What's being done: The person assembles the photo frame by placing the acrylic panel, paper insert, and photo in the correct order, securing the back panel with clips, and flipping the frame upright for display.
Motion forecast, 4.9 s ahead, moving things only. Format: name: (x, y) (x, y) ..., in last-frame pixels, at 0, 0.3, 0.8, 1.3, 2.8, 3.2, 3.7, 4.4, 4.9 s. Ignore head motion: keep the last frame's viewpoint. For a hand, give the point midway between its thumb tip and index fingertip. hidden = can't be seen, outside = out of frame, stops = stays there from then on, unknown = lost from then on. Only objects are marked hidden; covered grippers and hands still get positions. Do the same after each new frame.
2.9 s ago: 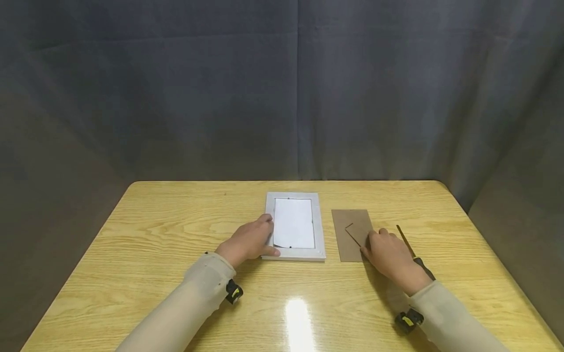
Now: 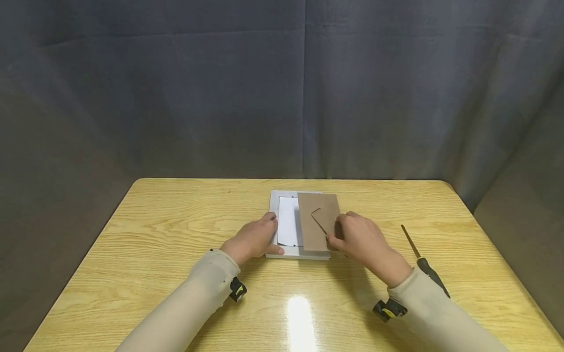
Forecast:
brown back panel with stand: (321, 221) (316, 221) (302, 224) (298, 225) (297, 219) stops
right hand: (334, 231) (330, 231) (316, 233) (311, 233) (308, 228) stops

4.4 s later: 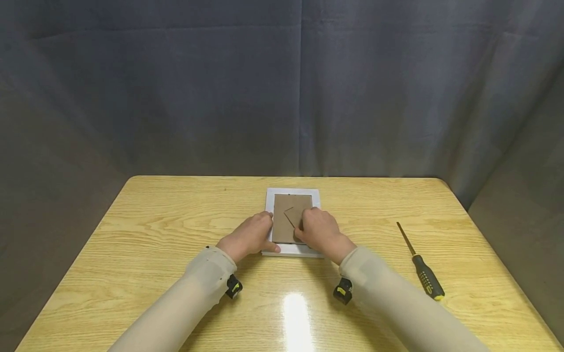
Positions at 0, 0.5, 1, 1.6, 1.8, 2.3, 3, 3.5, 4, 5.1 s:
right hand: (303, 228) (302, 227) (303, 226) (299, 227) (299, 228) (300, 230) (301, 231) (302, 231) (303, 231) (310, 219)

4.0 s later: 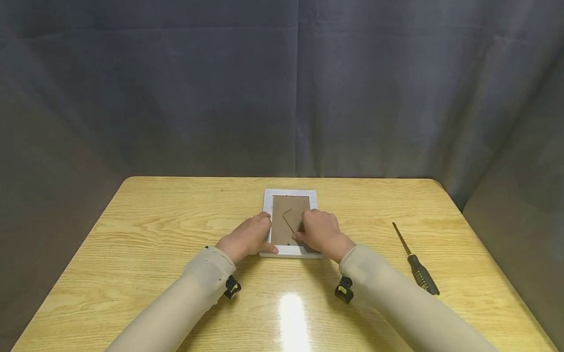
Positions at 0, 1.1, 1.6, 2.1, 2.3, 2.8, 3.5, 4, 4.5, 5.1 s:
black and yellow screwdriver: (412, 257) (412, 257) (412, 257) (412, 257) (412, 257) (412, 257) (411, 258) (409, 257) (410, 243) (402, 239)
right hand: (300, 231) (307, 220) (326, 224) (359, 230) (374, 234) (408, 251) (409, 267) (407, 263) (407, 250) (393, 234)

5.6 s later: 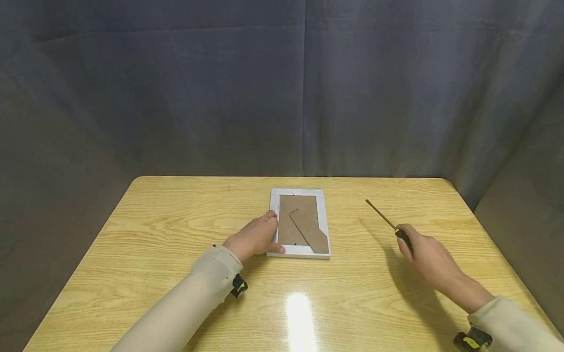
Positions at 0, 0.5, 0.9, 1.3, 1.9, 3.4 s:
black and yellow screwdriver: (399, 232) (377, 232) (364, 232) (353, 234) (342, 227) hidden
right hand: (391, 231) (370, 231) (356, 228) (346, 228) (335, 221) unknown

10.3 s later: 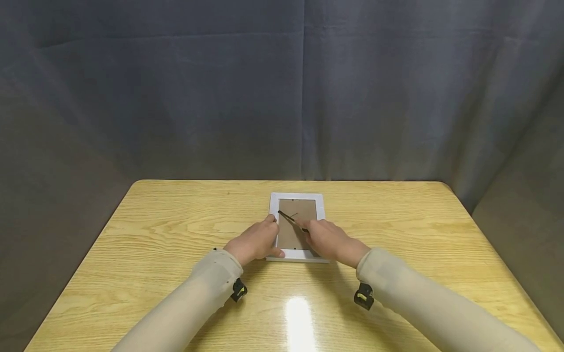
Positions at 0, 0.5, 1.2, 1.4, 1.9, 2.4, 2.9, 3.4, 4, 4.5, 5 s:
black and yellow screwdriver: (305, 229) (306, 228) (306, 229) (308, 228) (320, 226) (329, 226) (334, 229) (345, 230) (348, 234) (344, 236) (342, 235)
right hand: (300, 225) (301, 225) (301, 225) (303, 224) (313, 221) (321, 220) (327, 222) (336, 224) (339, 228) (335, 229) (334, 229)

